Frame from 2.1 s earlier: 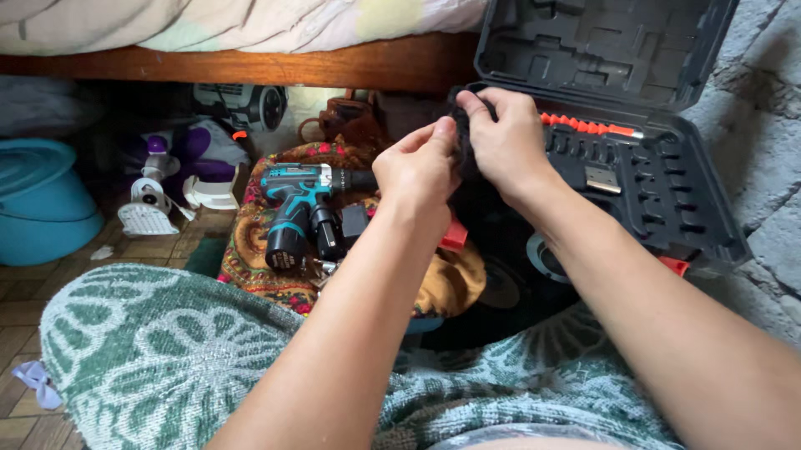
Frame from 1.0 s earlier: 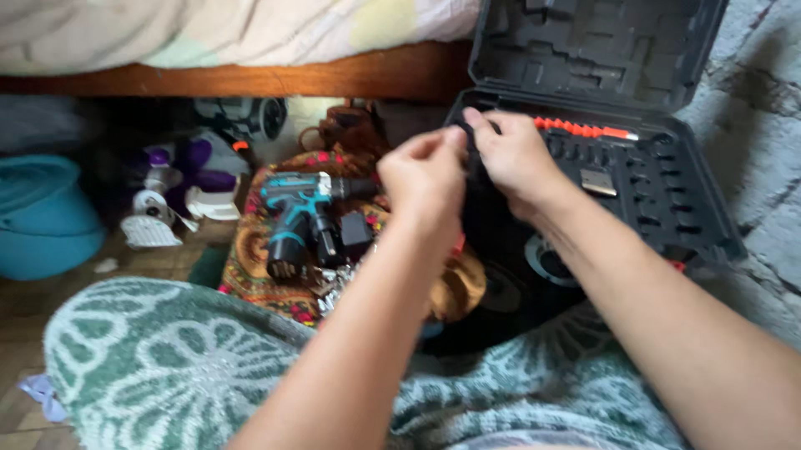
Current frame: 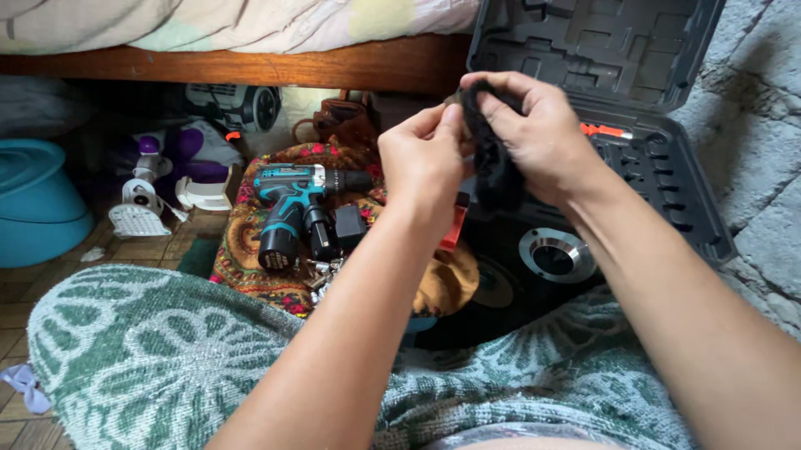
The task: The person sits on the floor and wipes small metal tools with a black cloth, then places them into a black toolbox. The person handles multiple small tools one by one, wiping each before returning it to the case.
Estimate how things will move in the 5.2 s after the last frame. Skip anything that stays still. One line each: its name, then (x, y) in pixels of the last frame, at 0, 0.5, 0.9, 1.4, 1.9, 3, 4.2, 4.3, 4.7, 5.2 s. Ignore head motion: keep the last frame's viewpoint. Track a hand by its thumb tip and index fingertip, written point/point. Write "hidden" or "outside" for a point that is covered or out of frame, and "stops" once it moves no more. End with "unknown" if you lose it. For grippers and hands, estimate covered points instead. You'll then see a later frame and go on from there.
black cloth: (493, 156) (464, 74) (502, 177) (493, 168) (511, 157) (477, 186) (536, 149) (522, 145) (556, 120) (486, 162)
small metal hinge: (461, 119) hidden hidden hidden (457, 127) (436, 118) (499, 126) (486, 111) (485, 135) hidden
left hand: (458, 108)/(475, 108) (469, 84)/(472, 94) (469, 114)/(474, 116) (470, 121)/(469, 130) (450, 127)/(450, 137) (432, 115)/(438, 123) (488, 110)/(494, 120) (469, 112)/(498, 139) (470, 112)/(487, 150) (454, 114)/(467, 136)
right hand: (488, 99)/(472, 98) (496, 67)/(496, 78) (470, 97)/(460, 115) (476, 93)/(478, 122) (504, 76)/(500, 102) (449, 136)/(443, 121) (534, 59)/(509, 54) (504, 87)/(489, 90) (578, 53)/(590, 40) (471, 115)/(456, 98)

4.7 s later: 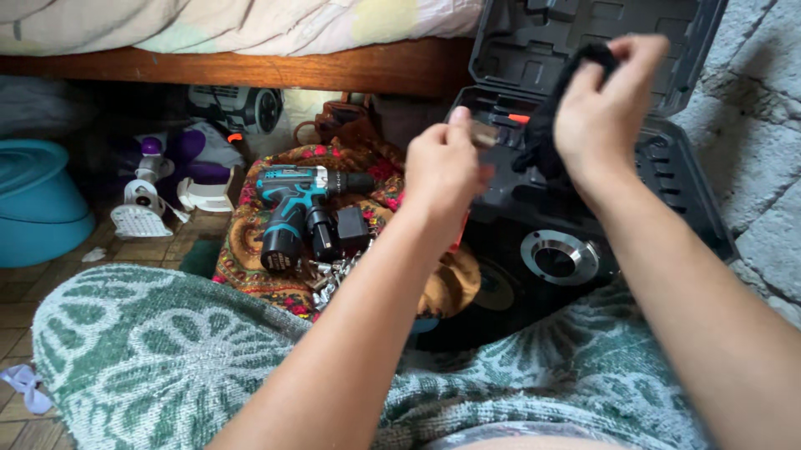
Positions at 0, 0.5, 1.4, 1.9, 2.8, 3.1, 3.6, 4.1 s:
black cloth: (551, 119) (481, 161) (475, 192) (478, 194) (528, 155) (529, 173) (521, 168) (688, 137)
small metal hinge: (481, 134) hidden hidden hidden (470, 111) (466, 110) (491, 142) (566, 129)
left hand: (466, 111)/(482, 149) (450, 113)/(463, 135) (430, 117)/(447, 143) (444, 133)/(448, 143) (436, 81)/(450, 114) (471, 111)/(470, 122) (482, 106)/(499, 127) (564, 107)/(538, 96)
right hand: (573, 53)/(584, 39) (466, 114)/(451, 97) (456, 122)/(445, 124) (458, 129)/(450, 145) (545, 53)/(524, 78) (504, 96)/(471, 87) (499, 103)/(483, 113) (731, 67)/(736, 55)

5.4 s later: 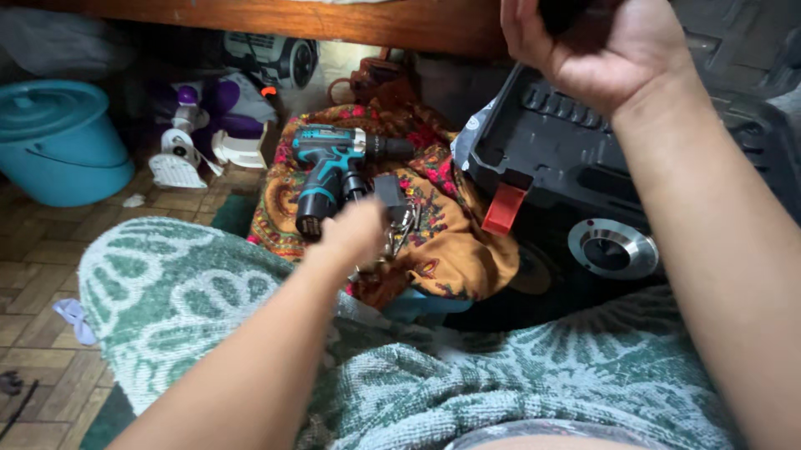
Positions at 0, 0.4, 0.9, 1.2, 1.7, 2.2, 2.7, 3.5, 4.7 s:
black cloth: (566, 15) (507, 79) (570, 57) (617, 70) (715, 43) (705, 170) (622, 81) (672, 100) (620, 53)
thin metal drill bit: hidden hidden hidden hidden (660, 137) (559, 64) (570, 56) (590, 43) hidden
left hand: (383, 229)/(379, 222) (503, 98)/(494, 76) (610, 79)/(577, 68) (608, 103)/(589, 110) (627, 141)/(609, 160) (556, 85)/(552, 97) (597, 145)/(589, 129) (574, 78)/(540, 75) (586, 140)/(578, 135)
right hand: outside (513, 22)/(496, 52) (598, 14)/(586, 21) (625, 30)/(633, 34) (662, 38)/(705, 30) (654, 163)/(702, 112) (613, 30)/(628, 62) (738, 1)/(652, 39) (597, 43)/(594, 69)

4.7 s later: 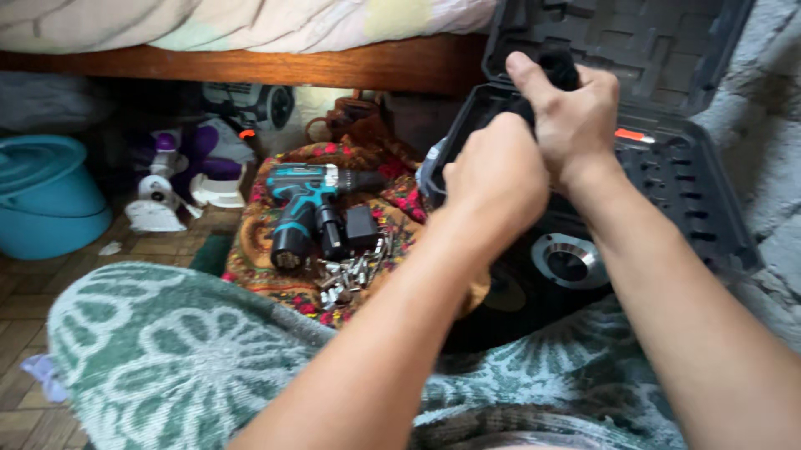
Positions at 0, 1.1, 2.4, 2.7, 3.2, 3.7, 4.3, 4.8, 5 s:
black cloth: (551, 77) (563, 72) (547, 125) (632, 81) (514, 125) (542, 113) (570, 104) (570, 118) (640, 127)
thin metal drill bit: hidden hidden hidden (535, 109) (428, 17) hidden hidden hidden (581, 99)
left hand: (528, 156)/(522, 151) (531, 146)/(521, 20) (555, 133)/(531, 42) (515, 124)/(491, 54) (456, 2)/(474, 38) (551, 145)/(543, 170) (574, 144)/(567, 182) (573, 140)/(563, 167) (562, 119)/(553, 138)
right hand: (530, 70)/(531, 93) (535, 36)/(535, 76) (542, 77)/(550, 123) outside/(622, 55) (538, 36)/(545, 100) (562, 50)/(572, 108) (618, 24)/(621, 76) (598, 51)/(599, 91) (626, 43)/(603, 75)

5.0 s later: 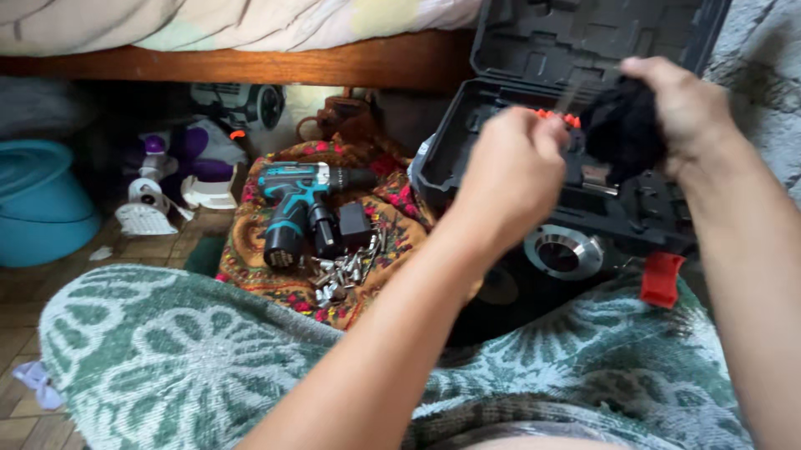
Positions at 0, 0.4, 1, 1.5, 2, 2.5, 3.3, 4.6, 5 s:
black cloth: (622, 127) (584, 121) (578, 90) (557, 90) (528, 150) (576, 132) (593, 71) (569, 88) (642, 153)
thin metal drill bit: (564, 100) hidden hidden hidden (549, 60) hidden hidden hidden hidden
left hand: (547, 120)/(539, 139) (565, 158)/(534, 144) (521, 140)/(502, 128) (532, 151)/(514, 119) (519, 99)/(482, 84) (522, 80)/(516, 80) (562, 138)/(541, 163) (565, 120)/(564, 125) (510, 133)/(501, 121)
right hand: (607, 47)/(586, 78) (617, 34)/(607, 65) (571, 60)/(590, 85) (540, 65)/(546, 86) (550, 60)/(513, 100) (647, 28)/(571, 95) (581, 49)/(596, 65) (580, 54)/(615, 53) (693, 94)/(687, 110)

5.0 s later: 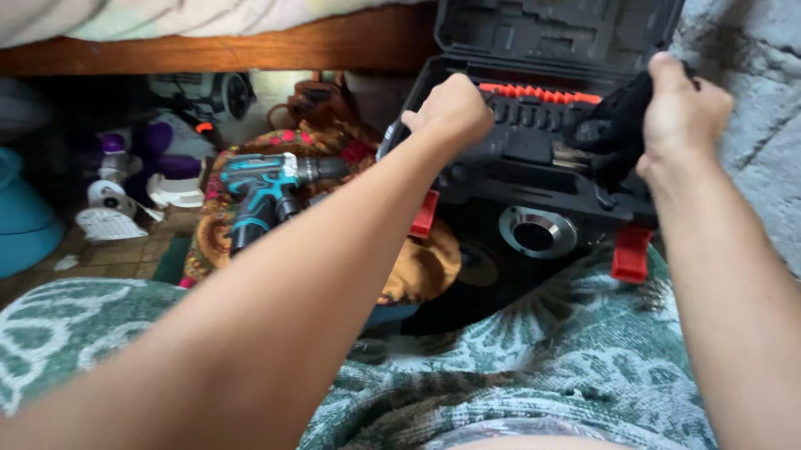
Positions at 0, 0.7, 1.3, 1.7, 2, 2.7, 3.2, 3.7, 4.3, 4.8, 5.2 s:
black cloth: (616, 125) (599, 140) (595, 140) (596, 144) (601, 143) (555, 132) (562, 130) (671, 138) (648, 187) (653, 169) (662, 163)
left hand: (477, 114)/(467, 101) (487, 109)/(493, 106) (481, 101)/(487, 93) (499, 119)/(509, 106) (499, 111)/(490, 109) (302, 136)/(323, 127) (371, 124)/(390, 117) (491, 124)/(486, 102) (520, 100)/(504, 126) (584, 135)/(575, 144) (592, 145)/(582, 135)
right hand: (665, 58)/(661, 75) (634, 72)/(626, 89) (626, 76)/(622, 97) (623, 79)/(618, 100) (630, 81)/(623, 96) (513, 117)/(511, 98) (528, 135)/(501, 128) (606, 119)/(611, 98) (582, 171)/(579, 154) (609, 129)/(607, 114) (606, 147)/(594, 126)

